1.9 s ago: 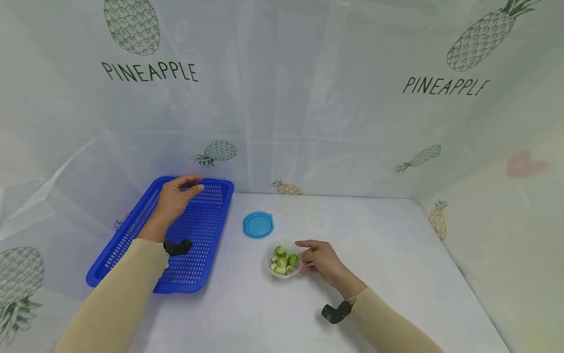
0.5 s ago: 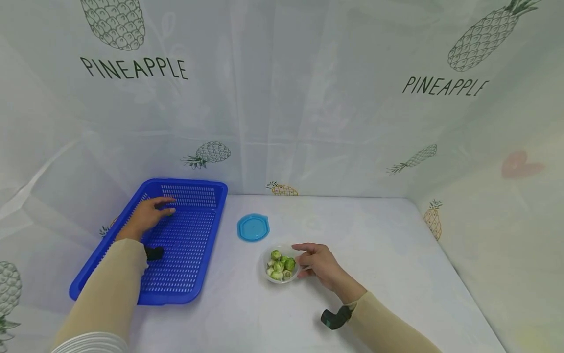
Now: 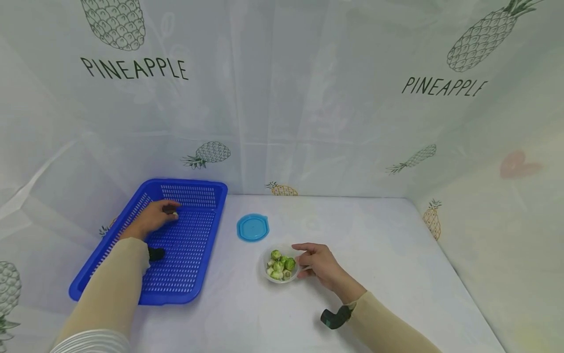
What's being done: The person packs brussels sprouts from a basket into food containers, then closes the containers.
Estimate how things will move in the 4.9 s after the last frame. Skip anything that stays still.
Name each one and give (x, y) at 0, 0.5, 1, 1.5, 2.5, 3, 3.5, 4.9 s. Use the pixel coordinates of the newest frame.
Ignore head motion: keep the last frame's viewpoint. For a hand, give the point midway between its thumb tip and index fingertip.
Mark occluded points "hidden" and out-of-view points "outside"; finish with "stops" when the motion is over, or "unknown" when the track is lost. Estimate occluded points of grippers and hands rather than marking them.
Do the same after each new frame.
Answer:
small pale green brussels sprout: (175, 215) (191, 223) (193, 226) (195, 216) (203, 209) (212, 217) (230, 230) (268, 259)
left hand: (175, 212) (190, 218) (196, 226) (196, 218) (200, 210) (209, 218) (229, 233) (269, 261)

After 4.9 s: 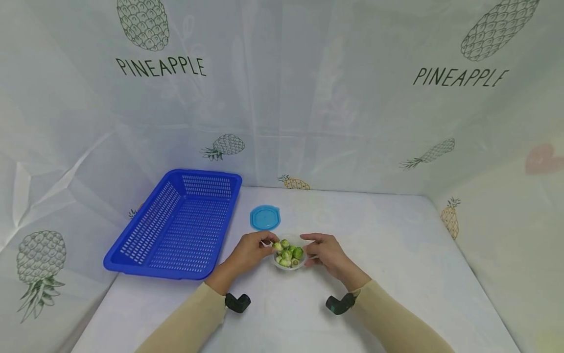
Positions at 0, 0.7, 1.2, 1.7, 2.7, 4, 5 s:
round light blue plastic lid: (265, 218) (265, 218) (265, 218) (265, 218) (265, 218) (283, 207) (289, 246)
left hand: (279, 248) (277, 248) (277, 248) (274, 243) (250, 215) (268, 208) (273, 244)
right hand: (304, 246) (304, 246) (304, 246) (305, 244) (293, 211) (300, 202) (306, 242)

